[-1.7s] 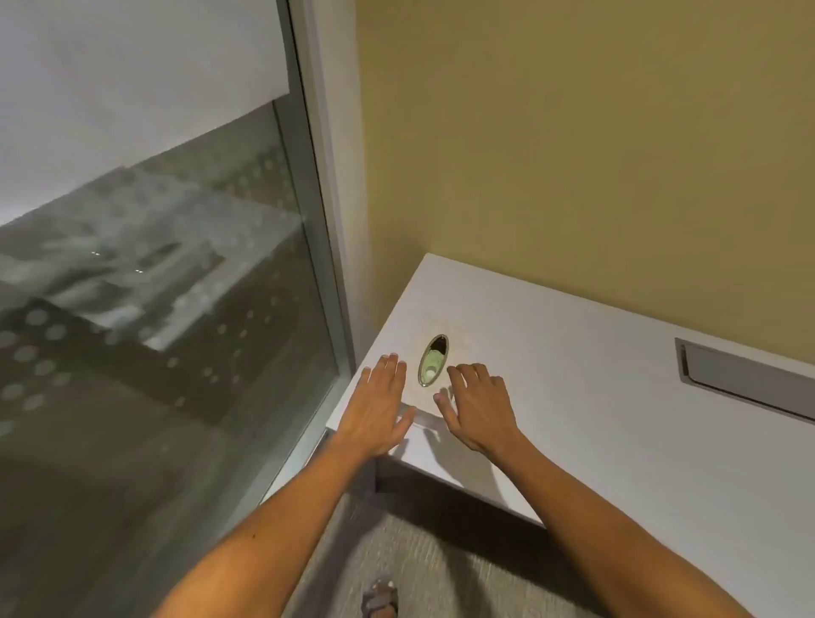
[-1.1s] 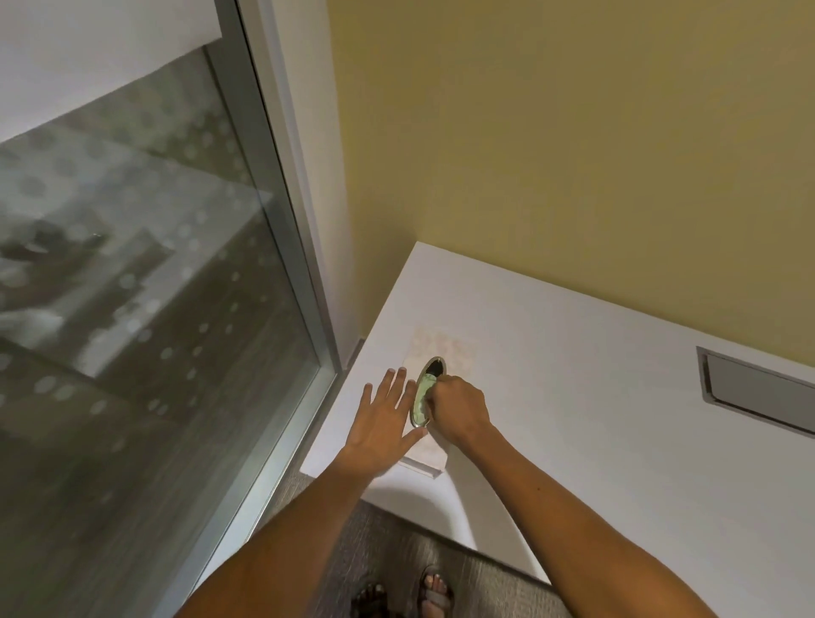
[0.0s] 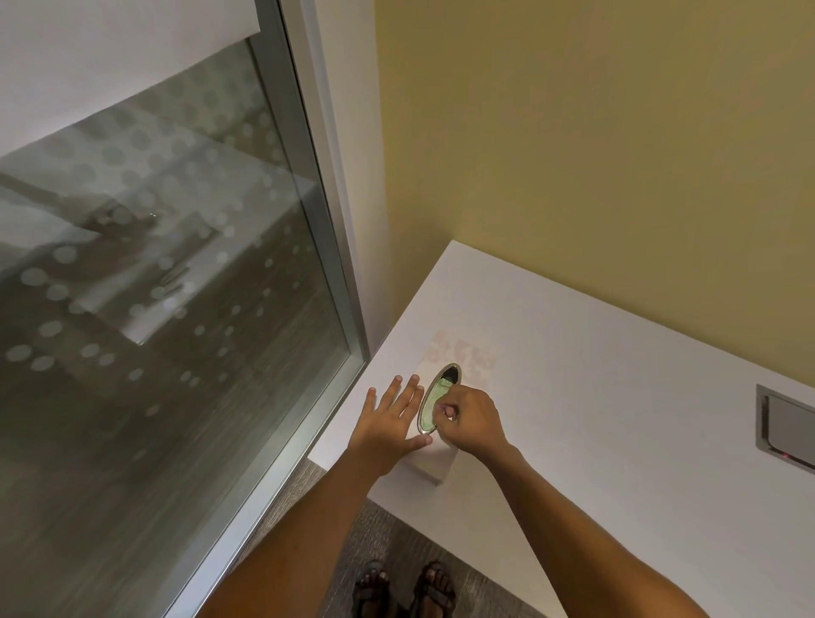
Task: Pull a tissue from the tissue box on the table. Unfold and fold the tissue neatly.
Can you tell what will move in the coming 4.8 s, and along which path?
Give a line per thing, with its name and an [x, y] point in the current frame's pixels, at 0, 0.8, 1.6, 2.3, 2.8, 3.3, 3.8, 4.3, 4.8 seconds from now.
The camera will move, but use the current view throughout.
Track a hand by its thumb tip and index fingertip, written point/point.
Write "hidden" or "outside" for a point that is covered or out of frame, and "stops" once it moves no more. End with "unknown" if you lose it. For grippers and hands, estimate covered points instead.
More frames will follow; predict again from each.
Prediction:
white tissue: [450, 415] [446, 405] [442, 401] [298, 494] outside outside outside outside hidden
left hand: [431, 426]/[411, 405] [433, 432]/[413, 407] [435, 399]/[442, 367] [275, 480]/[268, 502] outside outside outside outside unknown
right hand: [440, 412]/[438, 419] [462, 403]/[457, 407] [450, 395]/[436, 393] [302, 503]/[295, 490] outside outside outside outside unknown

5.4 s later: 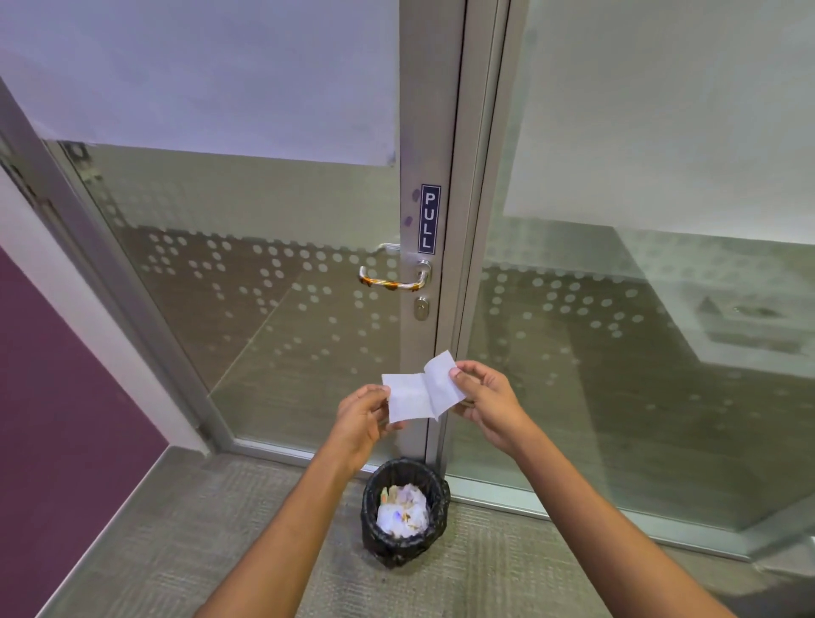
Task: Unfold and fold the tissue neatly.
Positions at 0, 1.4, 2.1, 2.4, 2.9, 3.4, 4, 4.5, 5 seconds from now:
white tissue: [424, 391] [453, 337] [446, 324] [437, 311] [432, 327] [433, 327] [443, 319] [450, 335] [437, 327]
left hand: [389, 394]/[388, 395] [440, 316]/[441, 311] [437, 296]/[446, 296] [432, 308]/[425, 306] [420, 312]/[416, 301] [420, 318]/[420, 308] [446, 312]/[441, 311] [446, 322]/[446, 322] [404, 307]/[406, 308]
right hand: [451, 373]/[449, 372] [452, 316]/[459, 312] [451, 308]/[445, 302] [450, 306]/[446, 296] [447, 315]/[448, 304] [446, 304]/[441, 310] [451, 311]/[445, 313] [457, 319]/[451, 326] [474, 314]/[463, 314]

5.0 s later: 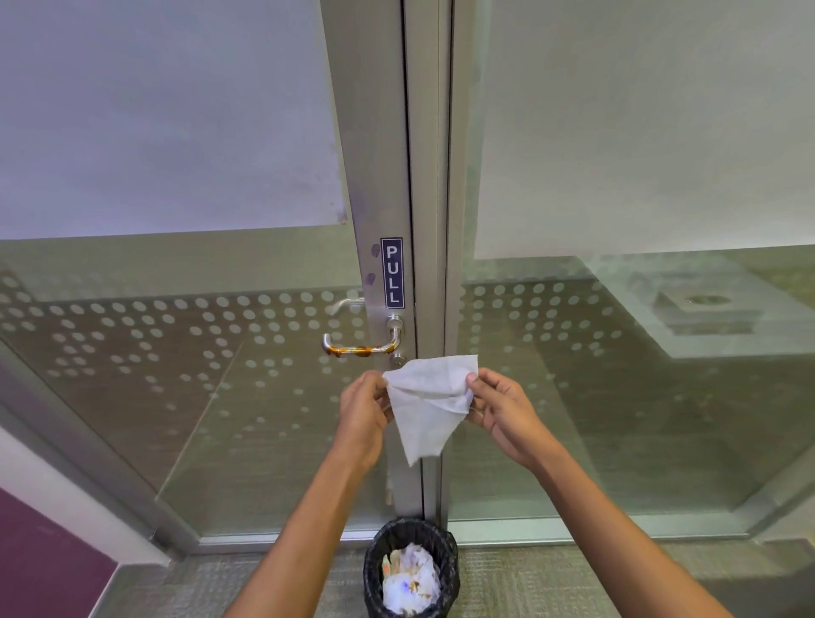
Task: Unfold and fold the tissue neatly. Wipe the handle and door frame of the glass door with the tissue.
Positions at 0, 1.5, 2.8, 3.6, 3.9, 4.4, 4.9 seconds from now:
white tissue: [429, 401] [378, 403] [402, 260] [400, 270] [400, 284] [403, 282] [405, 244]
left hand: [385, 383]/[390, 387] [370, 330]/[373, 337] [344, 188]/[349, 132] stops
right hand: [466, 377]/[455, 380] [385, 389]/[376, 370] [360, 282]/[371, 238] [373, 321]/[367, 266] [391, 336]/[373, 286] [384, 329]/[373, 277] [379, 296]/[375, 238]

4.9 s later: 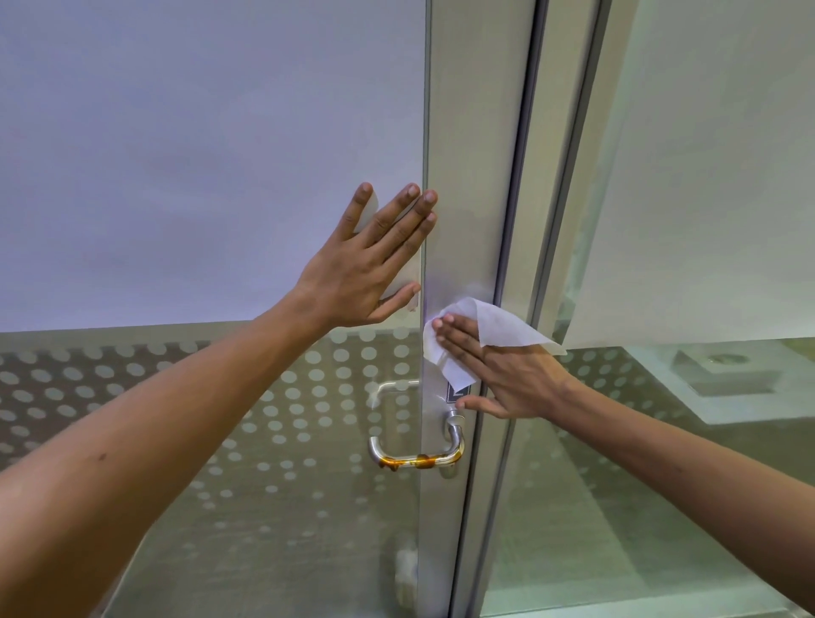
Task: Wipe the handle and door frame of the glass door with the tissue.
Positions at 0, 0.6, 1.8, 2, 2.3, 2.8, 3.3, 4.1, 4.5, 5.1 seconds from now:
white tissue: [484, 334] [467, 360] [471, 329] [467, 337] [466, 372] [483, 408] [503, 493] [473, 467] [444, 461] [442, 462]
right hand: [453, 397]/[445, 325] [446, 427]/[431, 352] [451, 375]/[433, 321] [469, 360]/[435, 344] [467, 383]/[431, 381] [500, 388]/[474, 382] [529, 485]/[506, 464] [458, 450]/[478, 458] [449, 437]/[447, 440] [446, 423]/[440, 436]

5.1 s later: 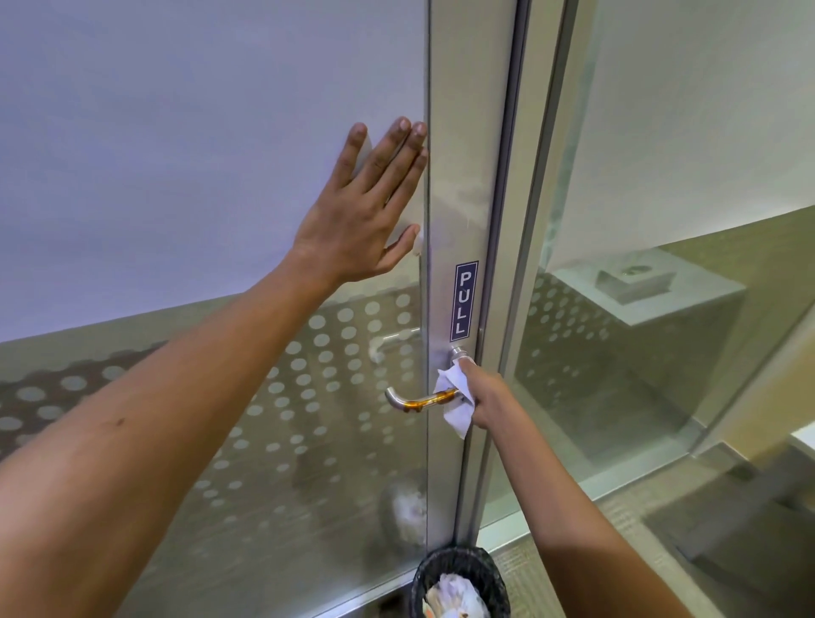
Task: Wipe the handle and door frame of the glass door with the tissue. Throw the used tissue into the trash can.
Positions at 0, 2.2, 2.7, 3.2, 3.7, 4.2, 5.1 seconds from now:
white tissue: [456, 395] hidden hidden [378, 402] [355, 463] [427, 450] [501, 511]
left hand: [422, 219]/[424, 138] [423, 223]/[425, 139] [425, 224]/[425, 138] [425, 226]/[426, 141] [425, 225]/[423, 138] [418, 272]/[414, 203] [453, 463]/[423, 460]

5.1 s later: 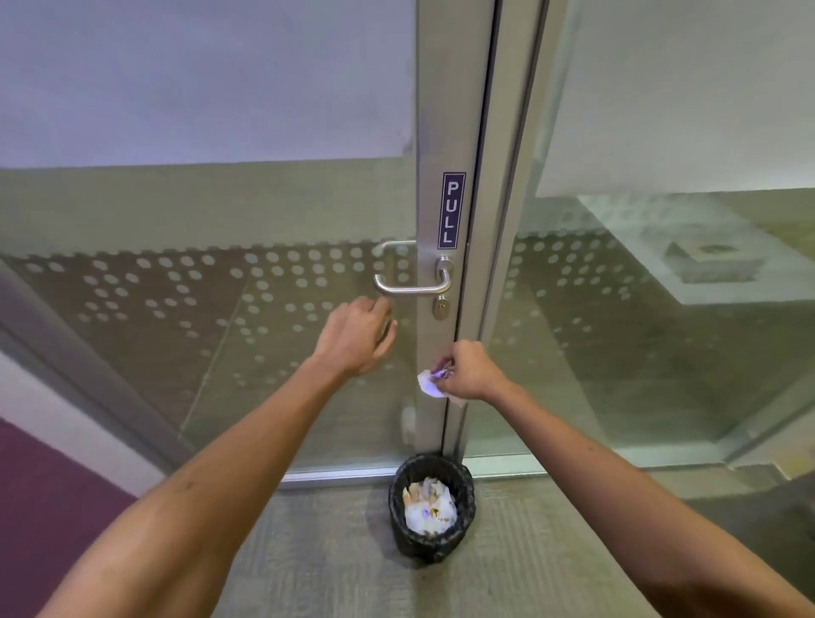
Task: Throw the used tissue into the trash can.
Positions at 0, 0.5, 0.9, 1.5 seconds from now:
white tissue: [434, 384] [436, 435] [436, 450] [425, 479]
left hand: [394, 325]/[378, 323] [393, 411]/[381, 389] [390, 425]/[381, 410] [391, 423]/[381, 408]
right hand: [439, 381]/[432, 378] [449, 443]/[438, 438] [443, 472]/[438, 463] [468, 472]/[459, 473]

